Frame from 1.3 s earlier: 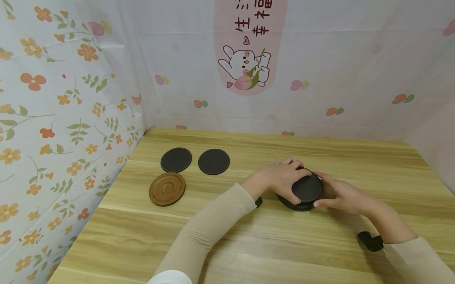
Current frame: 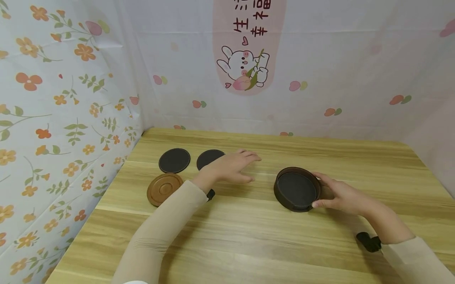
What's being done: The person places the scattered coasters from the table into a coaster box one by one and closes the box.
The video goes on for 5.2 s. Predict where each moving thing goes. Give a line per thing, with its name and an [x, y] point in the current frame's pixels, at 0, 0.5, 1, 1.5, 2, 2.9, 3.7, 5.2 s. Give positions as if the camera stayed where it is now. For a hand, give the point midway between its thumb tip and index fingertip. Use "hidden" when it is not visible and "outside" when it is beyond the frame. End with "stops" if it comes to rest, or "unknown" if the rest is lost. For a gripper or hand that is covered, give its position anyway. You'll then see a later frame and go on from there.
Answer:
black round coaster: [211, 160] [211, 160] [211, 160] [211, 160] [214, 162] [216, 162] [220, 164] [243, 167]
left hand: [261, 169] [238, 160] [228, 156] [224, 159] [222, 162] [224, 164] [229, 165] [251, 169]

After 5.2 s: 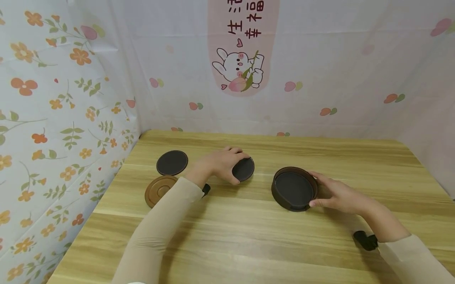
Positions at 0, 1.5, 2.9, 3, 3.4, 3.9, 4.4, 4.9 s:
black round coaster: [239, 168] [273, 173] [300, 186] [301, 187] [302, 188] [301, 188] [295, 189] [295, 189]
left hand: [248, 169] [280, 175] [307, 187] [308, 188] [310, 191] [309, 191] [300, 187] [272, 174]

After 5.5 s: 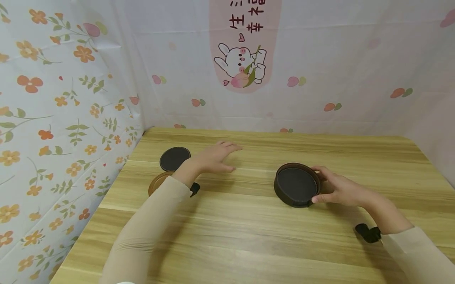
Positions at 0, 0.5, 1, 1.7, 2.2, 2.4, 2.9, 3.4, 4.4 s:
black round coaster: [175, 159] [175, 159] [175, 159] [175, 159] [177, 157] [178, 157] [179, 158] [181, 157] [189, 157]
left hand: [241, 158] [215, 151] [197, 149] [184, 152] [185, 155] [186, 156] [185, 159] [187, 159] [195, 156]

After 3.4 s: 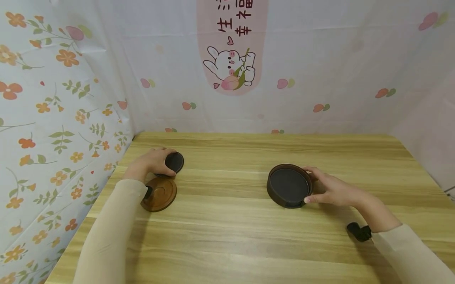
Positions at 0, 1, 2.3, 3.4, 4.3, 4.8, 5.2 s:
black round coaster: [170, 163] [178, 163] [202, 164] [232, 168] [258, 174] [270, 177] [284, 179]
left hand: [178, 162] [187, 160] [212, 164] [240, 170] [267, 176] [279, 180] [291, 182]

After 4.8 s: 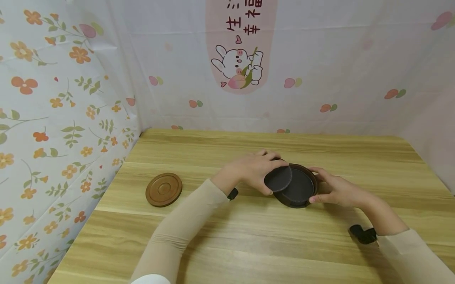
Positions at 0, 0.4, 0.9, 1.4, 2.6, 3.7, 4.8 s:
black round coaster: [276, 176] [290, 178] [300, 182] [302, 185] [295, 185] stops
left hand: [284, 179] [297, 181] [307, 185] [309, 188] [292, 177] [247, 162] [199, 172]

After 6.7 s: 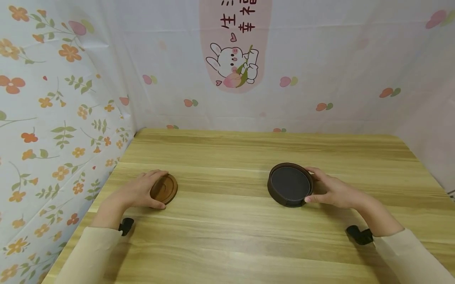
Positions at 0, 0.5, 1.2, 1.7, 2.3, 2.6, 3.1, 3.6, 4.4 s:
brown round wooden lid: [160, 190] [160, 190] [161, 189] [165, 189] [172, 187] [175, 187] [182, 185] [192, 185] [210, 182]
left hand: [168, 190] [168, 190] [170, 189] [174, 189] [180, 188] [182, 188] [189, 186] [197, 186] [216, 184]

